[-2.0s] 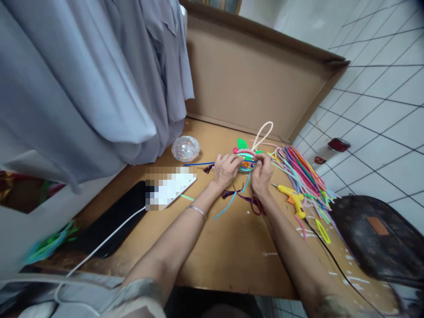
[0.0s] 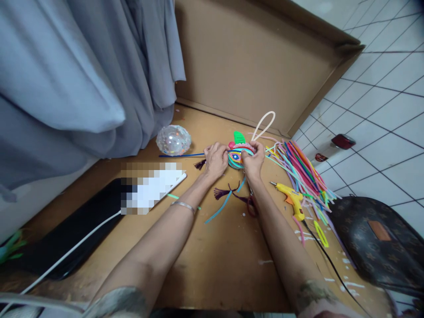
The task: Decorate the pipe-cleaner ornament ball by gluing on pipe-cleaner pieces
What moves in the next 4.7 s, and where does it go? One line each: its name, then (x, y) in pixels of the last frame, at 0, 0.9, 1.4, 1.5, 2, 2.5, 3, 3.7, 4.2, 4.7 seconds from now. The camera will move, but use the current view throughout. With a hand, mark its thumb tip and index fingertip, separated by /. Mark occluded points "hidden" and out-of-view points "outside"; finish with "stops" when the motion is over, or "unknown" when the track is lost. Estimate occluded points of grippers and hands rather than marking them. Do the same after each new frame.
left hand: (224, 152)/(230, 152) (226, 151)/(233, 151) (226, 151)/(233, 151) (227, 151)/(233, 151) (230, 152)/(233, 152) stops
right hand: (244, 152)/(250, 145) (248, 150)/(252, 144) (246, 151)/(251, 144) (246, 151)/(251, 144) (246, 152)/(251, 145) (245, 153)/(250, 144) (246, 151)/(250, 144) (242, 148)/(239, 150) stops

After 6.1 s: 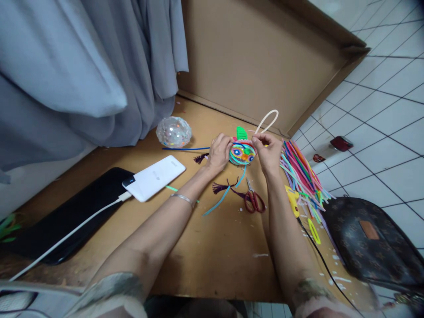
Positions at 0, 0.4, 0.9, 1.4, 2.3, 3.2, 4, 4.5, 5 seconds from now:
left hand: (231, 141)/(233, 145) (235, 142)/(235, 145) (234, 142)/(236, 144) (231, 140)/(234, 142) (231, 145)/(235, 146) (231, 150)/(235, 151) stops
right hand: (251, 138)/(248, 138) (246, 148)/(244, 150) (246, 147)/(245, 150) (241, 144)/(243, 147) (242, 147)/(244, 149) (244, 148)/(245, 149) (244, 150)/(248, 145) stops

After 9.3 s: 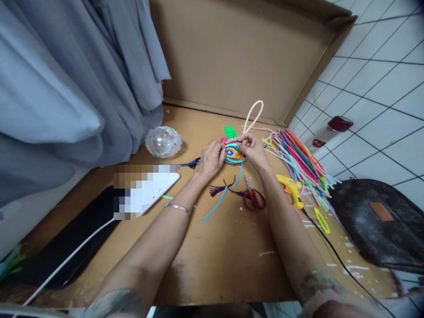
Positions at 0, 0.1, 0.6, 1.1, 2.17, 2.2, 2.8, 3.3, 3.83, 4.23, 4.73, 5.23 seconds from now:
red-handled scissors: (252, 196) (252, 196) (252, 196) (252, 196) (252, 196) (252, 196) (252, 196) (252, 196) (250, 195) (262, 187) (259, 192) (247, 193)
long dark blue pipe cleaner: (185, 164) (185, 164) (185, 164) (185, 164) (185, 164) (185, 164) (185, 164) (185, 164) (185, 164) (181, 181) (209, 221) (208, 223)
left hand: (224, 148)/(224, 151) (224, 148)/(224, 151) (224, 148)/(225, 150) (225, 149)/(226, 151) (224, 149)/(226, 151) (224, 149)/(226, 151) (222, 147)/(223, 150) (220, 146)/(220, 149) (217, 145)/(218, 149) (222, 143)/(223, 148) (227, 164)/(221, 165) (228, 170)/(217, 175)
right hand: (238, 147)/(239, 141) (238, 147)/(239, 141) (236, 148)/(238, 142) (236, 149)/(233, 148) (236, 148)/(233, 148) (236, 148)/(233, 148) (236, 147)/(235, 146) (242, 144)/(237, 142) (254, 193)/(254, 190) (257, 184)/(256, 179) (251, 193)/(248, 182) (236, 194)/(238, 182)

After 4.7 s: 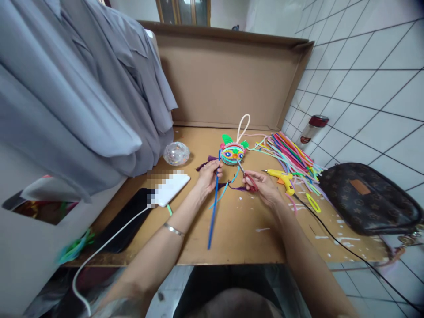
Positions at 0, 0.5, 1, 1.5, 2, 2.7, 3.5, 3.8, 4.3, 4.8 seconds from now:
red-handled scissors: (248, 178) (241, 182) (237, 184) (237, 182) (237, 182) (236, 187) (235, 190) (238, 184) (215, 211) (227, 180)
long dark blue pipe cleaner: (215, 208) (214, 211) (214, 216) (213, 218) (212, 217) (205, 219) (202, 236) (201, 255) (204, 247) (207, 181)
short dark blue pipe-cleaner piece: hidden hidden hidden hidden hidden hidden hidden (209, 158) (203, 156) (201, 154)
left hand: (224, 162)/(219, 164) (225, 167)/(217, 172) (230, 170)/(224, 174) (233, 175)/(227, 177) (233, 174)/(227, 177) (227, 172)/(228, 172) (228, 173)/(229, 175) (209, 159)/(210, 164) (203, 157)/(204, 162) (203, 154)/(203, 159)
right hand: (242, 180)/(242, 175) (232, 184)/(235, 176) (229, 188)/(230, 180) (230, 186)/(231, 180) (229, 188)/(231, 180) (231, 190)/(230, 184) (233, 191)/(229, 187) (237, 187)/(233, 180) (216, 213)/(204, 210) (227, 182)/(229, 181)

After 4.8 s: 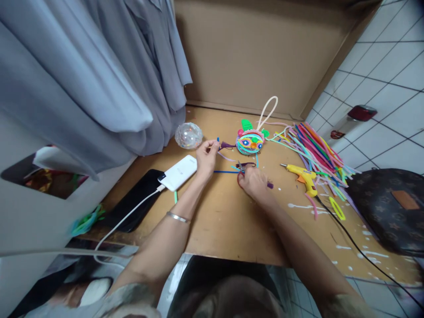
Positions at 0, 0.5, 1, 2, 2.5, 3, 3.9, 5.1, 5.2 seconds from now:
red-handled scissors: (242, 172) (237, 182) (245, 183) (245, 183) (245, 183) (245, 183) (246, 173) (250, 174) (251, 174)
short dark blue pipe-cleaner piece: (218, 140) (233, 152) (246, 167) (248, 164) (247, 168) (248, 165) (230, 150) (240, 158) (240, 158)
left hand: (220, 140)/(219, 146) (238, 155)/(232, 156) (243, 167)/(247, 168) (244, 166)/(245, 170) (251, 171)/(247, 172) (252, 167)/(244, 169) (230, 147)/(225, 154) (243, 155)/(235, 162) (244, 156)/(235, 163)
right hand: (241, 174)/(243, 173) (237, 183)/(233, 183) (248, 167)/(244, 170) (250, 163)/(249, 167) (250, 167)/(249, 170) (291, 167)/(292, 169) (248, 180)/(243, 171) (240, 168)/(238, 174) (240, 169)/(238, 174)

